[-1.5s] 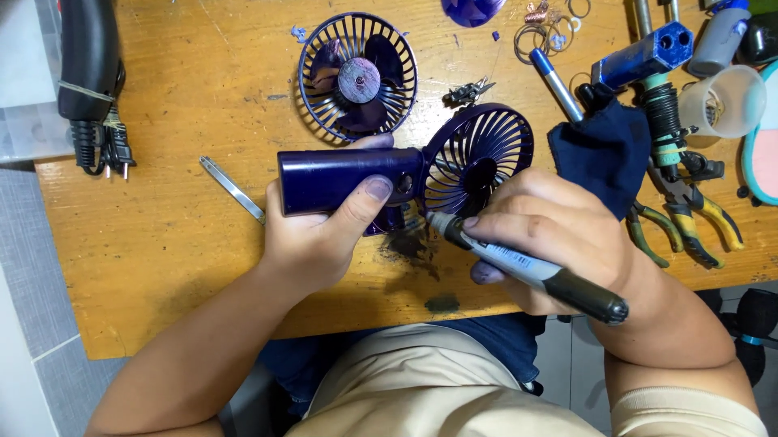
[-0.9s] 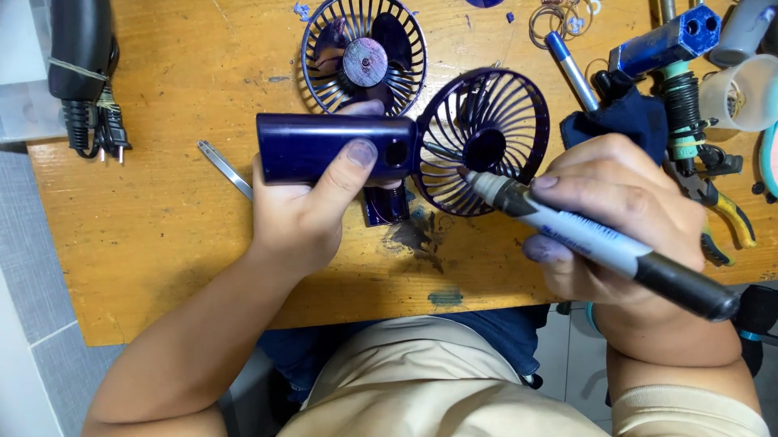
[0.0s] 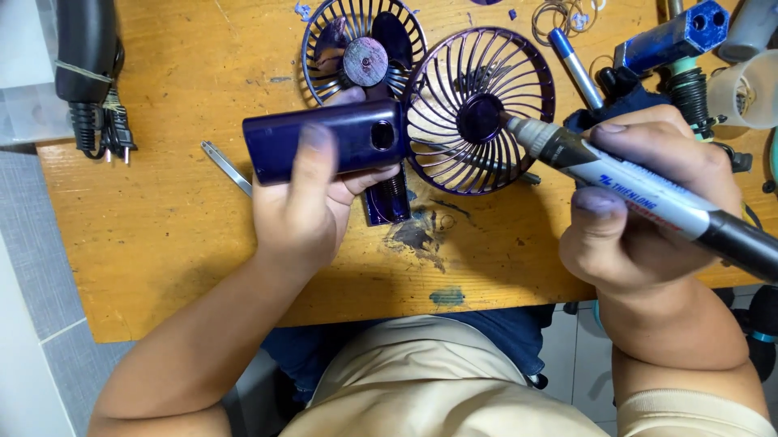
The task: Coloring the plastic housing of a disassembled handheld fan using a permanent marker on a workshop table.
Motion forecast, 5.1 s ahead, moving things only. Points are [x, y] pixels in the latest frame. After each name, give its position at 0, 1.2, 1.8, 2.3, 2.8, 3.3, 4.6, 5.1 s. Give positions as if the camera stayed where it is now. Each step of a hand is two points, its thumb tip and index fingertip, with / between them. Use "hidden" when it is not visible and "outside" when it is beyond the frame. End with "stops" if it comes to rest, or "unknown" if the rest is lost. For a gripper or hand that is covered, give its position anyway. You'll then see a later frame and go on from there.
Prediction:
purple fan housing with handle and grille: [402, 130] [438, 121] [358, 117] [373, 124] [371, 119] stops
black and grey permanent marker: [638, 194] outside [615, 218] [544, 216] [549, 223] [542, 231] [542, 218] [541, 215]
left hand: [321, 135]/[343, 97] [364, 157]/[361, 100] [300, 99]/[300, 60] [327, 119]/[310, 65] [323, 115]/[308, 63] [327, 121]/[307, 67] [322, 115]/[306, 64] [322, 113]/[308, 64]
right hand: [593, 190]/[614, 130] outside [576, 230]/[582, 167] [497, 201]/[509, 171] [499, 222]/[510, 183] [497, 227]/[503, 186] [491, 209]/[505, 178] [495, 206]/[504, 170]

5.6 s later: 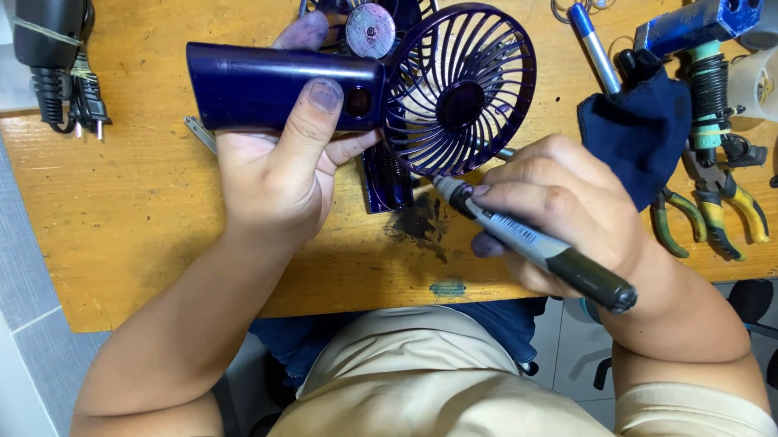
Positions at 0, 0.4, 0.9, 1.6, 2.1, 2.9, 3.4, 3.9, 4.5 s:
black and grey permanent marker: [526, 242] [571, 223] [561, 210] [520, 236] [563, 222] [568, 209] [576, 201] [600, 184] [587, 190]
left hand: [328, 91]/[307, 34] [322, 86]/[299, 18] [316, 82]/[291, 51] [316, 84]/[287, 51] [312, 81]/[293, 56] [314, 82]/[298, 56] [316, 84]/[288, 54] [316, 82]/[298, 55] [321, 82]/[309, 54]
right hand: [483, 239]/[487, 199] [519, 208]/[522, 177] [512, 204]/[520, 167] [497, 231]/[481, 200] [519, 217]/[518, 184] [518, 204]/[524, 165] [515, 190]/[536, 155] [545, 187]/[554, 140] [533, 181]/[545, 143]

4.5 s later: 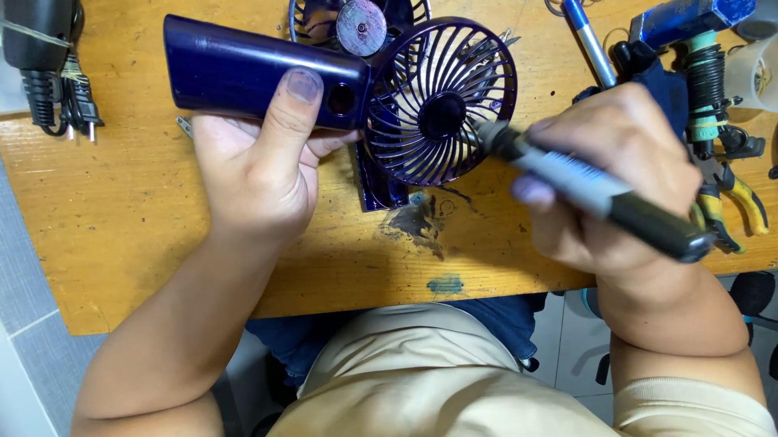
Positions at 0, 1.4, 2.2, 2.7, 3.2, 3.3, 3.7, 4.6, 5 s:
purple fan housing with handle and grille: [363, 96] [359, 93] [362, 91] [375, 113] [389, 125] [392, 122] [394, 89] [344, 69] [345, 70]
black and grey permanent marker: [580, 185] [550, 201] [542, 196] [655, 92] [604, 91] [605, 89] [610, 84] [568, 210] [519, 229]
left hand: [309, 80]/[297, 52] [301, 80]/[272, 53] [309, 80]/[292, 51] [310, 77]/[325, 50] [332, 87]/[350, 78] [327, 82]/[353, 73] [346, 103]/[365, 68] [301, 62]/[327, 53] [305, 62]/[326, 61]
right hand: [525, 176]/[537, 138] [500, 196]/[512, 150] [509, 205]/[506, 167] [610, 118]/[625, 46] [555, 119]/[567, 57] [559, 115]/[571, 54] [566, 104]/[573, 48] [512, 212]/[517, 172] [482, 221]/[477, 192]

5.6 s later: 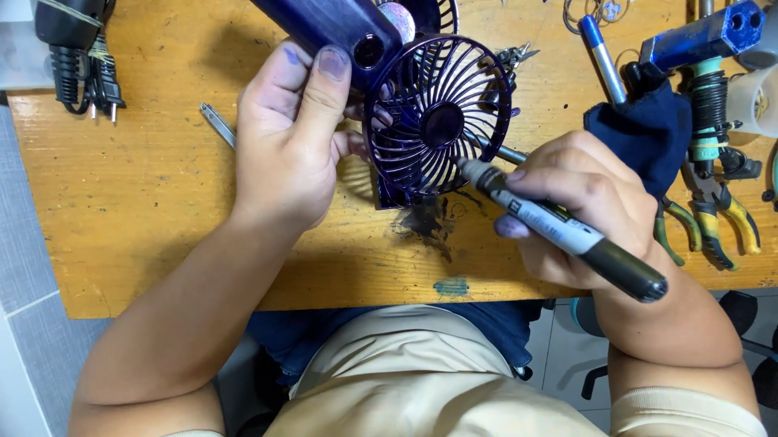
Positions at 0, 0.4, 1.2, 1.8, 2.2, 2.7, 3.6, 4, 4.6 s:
purple fan housing with handle and grille: [381, 63] [379, 59] [381, 64] [376, 64] [387, 77] [385, 76] [377, 66] [376, 65] [391, 84]
black and grey permanent marker: [553, 226] [530, 238] [541, 243] [543, 245] [556, 237] [550, 249] [548, 239] [556, 238] [558, 252]
left hand: [340, 57]/[352, 66] [336, 55]/[342, 77] [338, 56]/[351, 58] [334, 55]/[354, 44] [348, 66]/[359, 75] [347, 62]/[359, 68] [336, 53]/[352, 50] [335, 52]/[349, 54] [357, 64]/[373, 71]
right hand: [500, 215]/[514, 184] [492, 223]/[490, 209] [496, 227]/[500, 205] [515, 258]/[506, 206] [504, 218]/[517, 190] [519, 239]/[505, 204] [533, 224]/[506, 196] [528, 219]/[513, 192] [526, 245]/[509, 206]

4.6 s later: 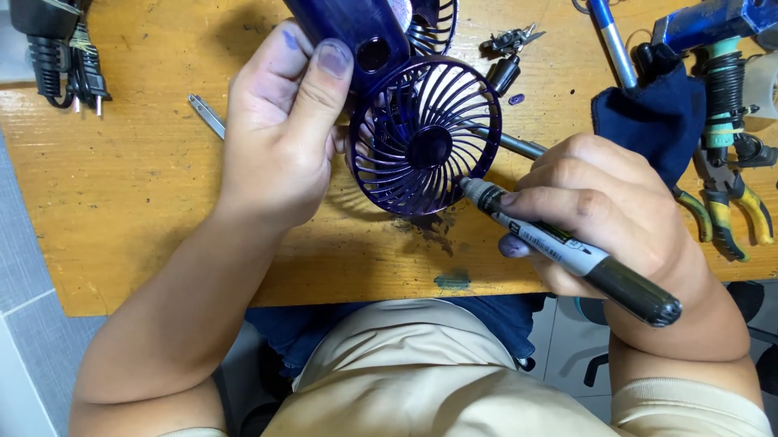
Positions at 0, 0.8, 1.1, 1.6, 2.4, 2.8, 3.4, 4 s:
purple fan housing with handle and grille: [381, 70] [389, 79] [379, 71] [384, 79] [375, 65] [389, 84] [382, 75] [380, 73]
black and grey permanent marker: [560, 248] [548, 245] [578, 226] [558, 233] [590, 235] [570, 231] [596, 237] [600, 240]
left hand: [342, 49]/[361, 56] [349, 53]/[357, 76] [339, 50]/[354, 57] [348, 50]/[350, 74] [335, 42]/[351, 42] [352, 57]/[375, 51] [340, 50]/[352, 64] [338, 47]/[356, 54]
right hand: [527, 241]/[509, 199] [500, 233]/[496, 205] [517, 220]/[516, 188] [508, 223]/[505, 195] [526, 225]/[524, 195] [517, 222]/[511, 191] [534, 226]/[530, 201] [536, 226]/[532, 200]

